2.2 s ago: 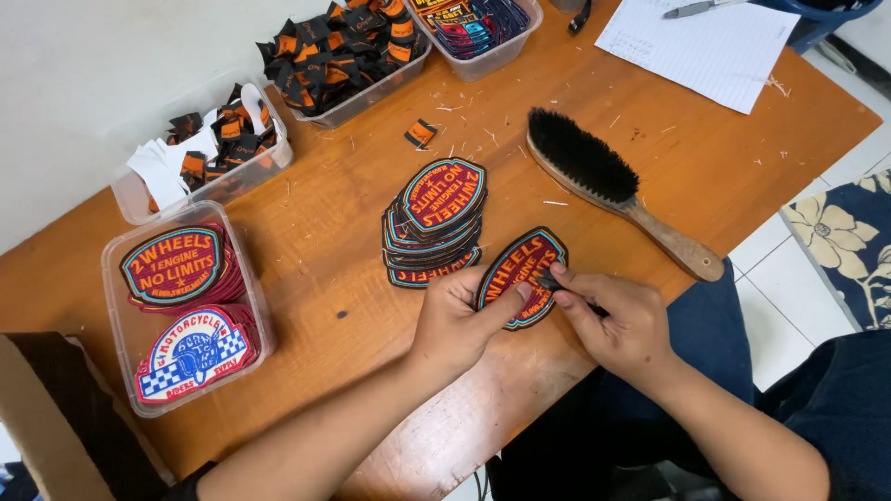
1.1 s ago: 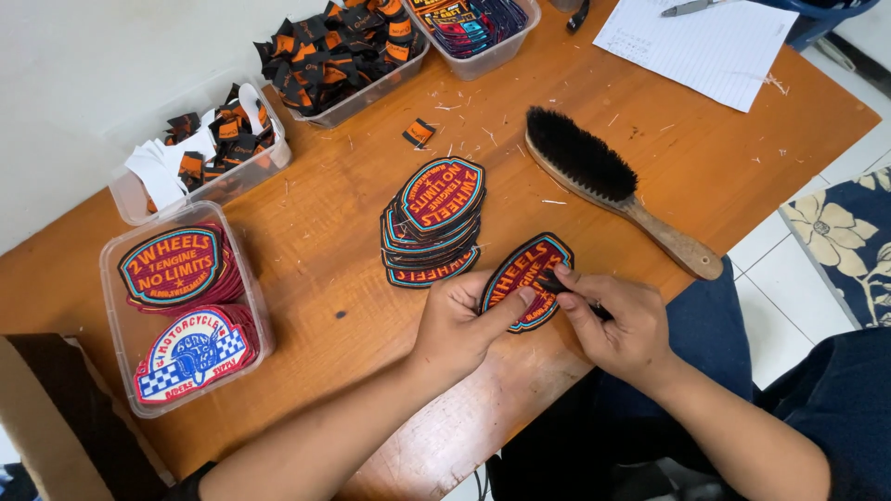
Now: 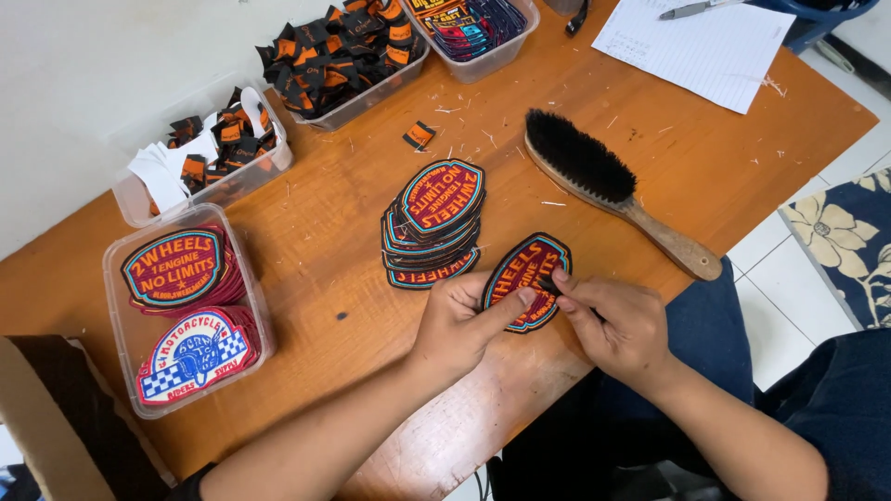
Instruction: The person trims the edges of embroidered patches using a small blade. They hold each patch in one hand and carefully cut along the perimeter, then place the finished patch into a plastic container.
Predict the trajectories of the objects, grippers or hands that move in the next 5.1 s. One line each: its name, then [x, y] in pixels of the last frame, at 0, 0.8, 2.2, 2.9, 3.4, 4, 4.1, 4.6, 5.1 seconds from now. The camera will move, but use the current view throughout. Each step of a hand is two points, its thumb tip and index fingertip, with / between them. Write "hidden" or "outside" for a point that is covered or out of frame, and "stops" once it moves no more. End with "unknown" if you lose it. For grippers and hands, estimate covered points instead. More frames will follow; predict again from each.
left hand: [539, 290]/[542, 288] [530, 292]/[531, 287] [531, 290]/[531, 292] [525, 300]/[528, 301] [526, 299]/[529, 300] [524, 299]/[525, 303] [526, 298]/[525, 303] [521, 301]/[519, 312] [531, 291]/[526, 299]

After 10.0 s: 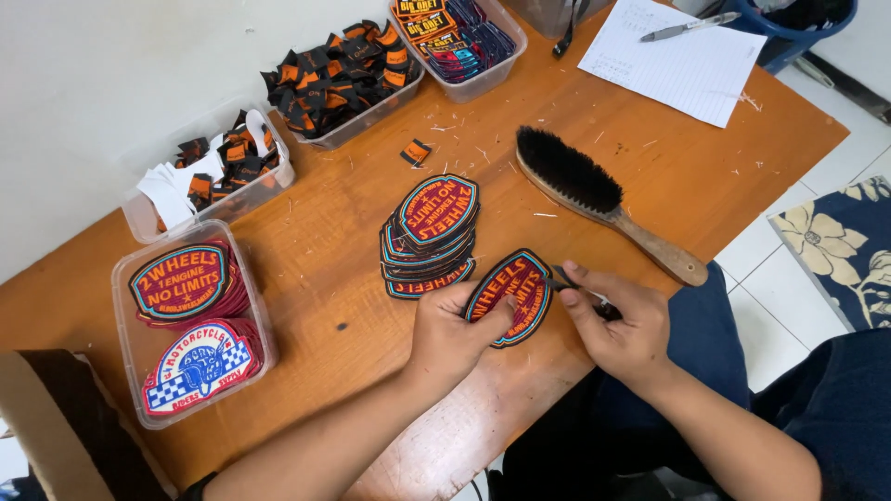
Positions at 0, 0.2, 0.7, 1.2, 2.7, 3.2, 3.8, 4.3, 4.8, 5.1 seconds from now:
red embroidered 2 Wheels patch: [508, 298] [509, 299] [510, 300] [519, 303] [537, 272] [515, 287] [476, 288] [477, 296] stops
small black thread snips: [586, 295] [581, 299] [578, 298] [587, 287] [589, 299] [607, 295] [540, 281] [531, 284] stops
left hand: [512, 304]/[511, 313] [513, 305]/[512, 313] [515, 308]/[513, 318] [517, 305]/[519, 320] [505, 282]/[512, 285] [540, 332]/[524, 265] [482, 268]/[464, 253] [513, 282]/[501, 272] stops
right hand: [564, 288]/[566, 269] [554, 291]/[557, 274] [551, 290]/[555, 271] [537, 311]/[566, 268] [543, 301]/[563, 296] [578, 283]/[578, 279] [560, 270]/[537, 307] [543, 283]/[536, 308] stops

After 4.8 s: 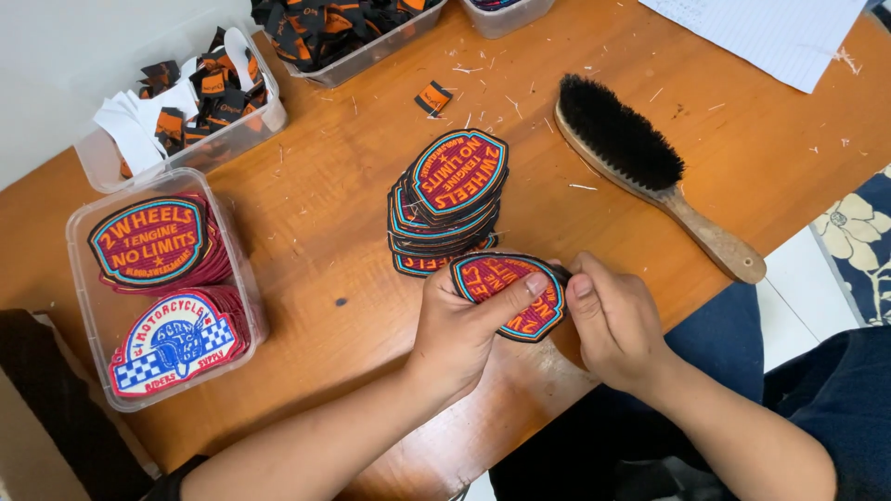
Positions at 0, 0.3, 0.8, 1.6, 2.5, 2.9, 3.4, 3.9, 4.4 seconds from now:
red embroidered 2 Wheels patch: [508, 295] [509, 295] [512, 297] [513, 299] [516, 302] [525, 312] [539, 335] [537, 333] [533, 330]
small black thread snips: [564, 274] [564, 273] [564, 274] [567, 279] [567, 281] [616, 269] [635, 264] [627, 268] [628, 254]
left hand: [554, 276]/[542, 264] [554, 279]/[541, 264] [555, 282]/[541, 270] [554, 287]/[541, 276] [553, 297]/[539, 279] [544, 300]/[539, 279] [553, 335]/[550, 321] [552, 328]/[545, 321] [550, 322]/[547, 317]
right hand: [585, 271]/[569, 303] [584, 271]/[571, 304] [587, 272]/[572, 306] [586, 273]/[575, 311] [589, 269]/[583, 315] [575, 275]/[574, 261] [576, 278]/[585, 252] [559, 292]/[569, 271] [606, 258]/[585, 258]

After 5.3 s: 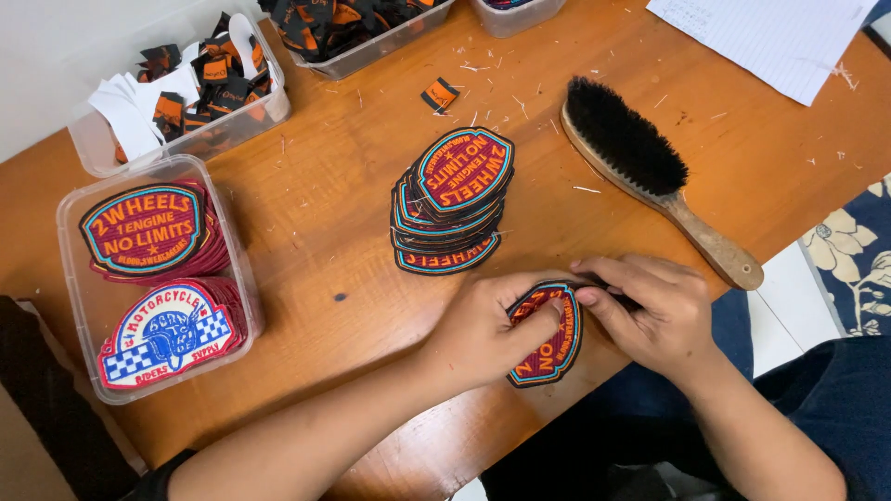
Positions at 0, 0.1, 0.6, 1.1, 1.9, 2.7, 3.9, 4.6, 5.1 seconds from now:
red embroidered 2 Wheels patch: [540, 333] [541, 333] [540, 337] [541, 336] [540, 336] [540, 334] [545, 336] [541, 334] [568, 255]
small black thread snips: [601, 287] [602, 287] [599, 292] [600, 296] [595, 295] [582, 290] [626, 283] [661, 256] [674, 248]
left hand: [571, 299]/[592, 276] [572, 300]/[593, 276] [566, 306]/[590, 290] [562, 312]/[577, 304] [560, 314]/[568, 314] [556, 314]/[561, 320] [574, 307]/[584, 308] [554, 318]/[554, 321] [550, 266]/[541, 235]
right hand: [574, 283]/[577, 263] [575, 284]/[576, 265] [569, 288]/[572, 268] [574, 291]/[573, 271] [576, 293]/[576, 273] [578, 289]/[572, 279] [599, 270]/[596, 269] [641, 237]/[611, 269] [635, 246]/[632, 258]

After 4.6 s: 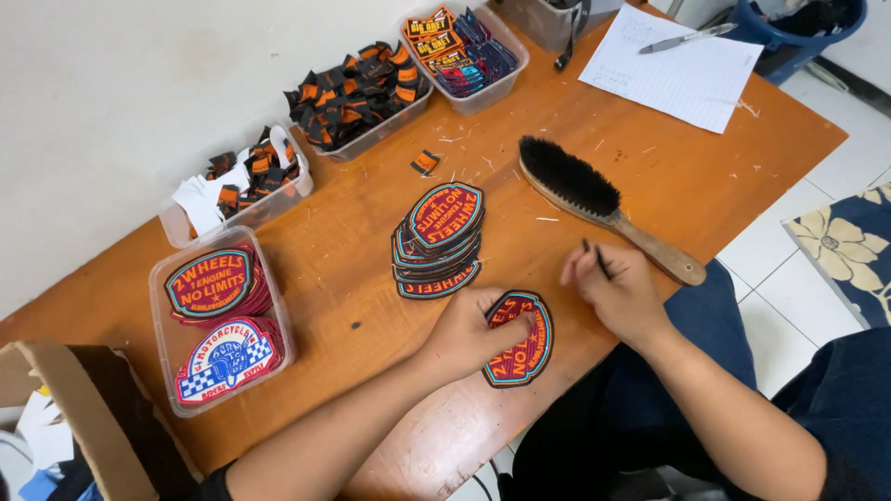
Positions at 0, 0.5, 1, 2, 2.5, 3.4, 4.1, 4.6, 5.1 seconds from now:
red embroidered 2 Wheels patch: [517, 338] [528, 270] [540, 288] [537, 289] [539, 288] [540, 284] [544, 282] [539, 283] [539, 287]
left hand: [526, 324]/[526, 326] [511, 279]/[504, 257] [515, 284]/[513, 262] [527, 298]/[521, 272] [530, 301]/[525, 278] [517, 285]/[518, 269] [529, 294]/[528, 271] [497, 275]/[515, 268] [521, 291]/[520, 278]
right hand: [579, 248]/[564, 278] [580, 257]/[581, 268] [566, 266]/[574, 257] [579, 260]/[579, 269] [581, 254]/[579, 262] [566, 266]/[569, 263] [576, 251]/[570, 275] [574, 257]/[569, 276] [568, 257]/[566, 282]

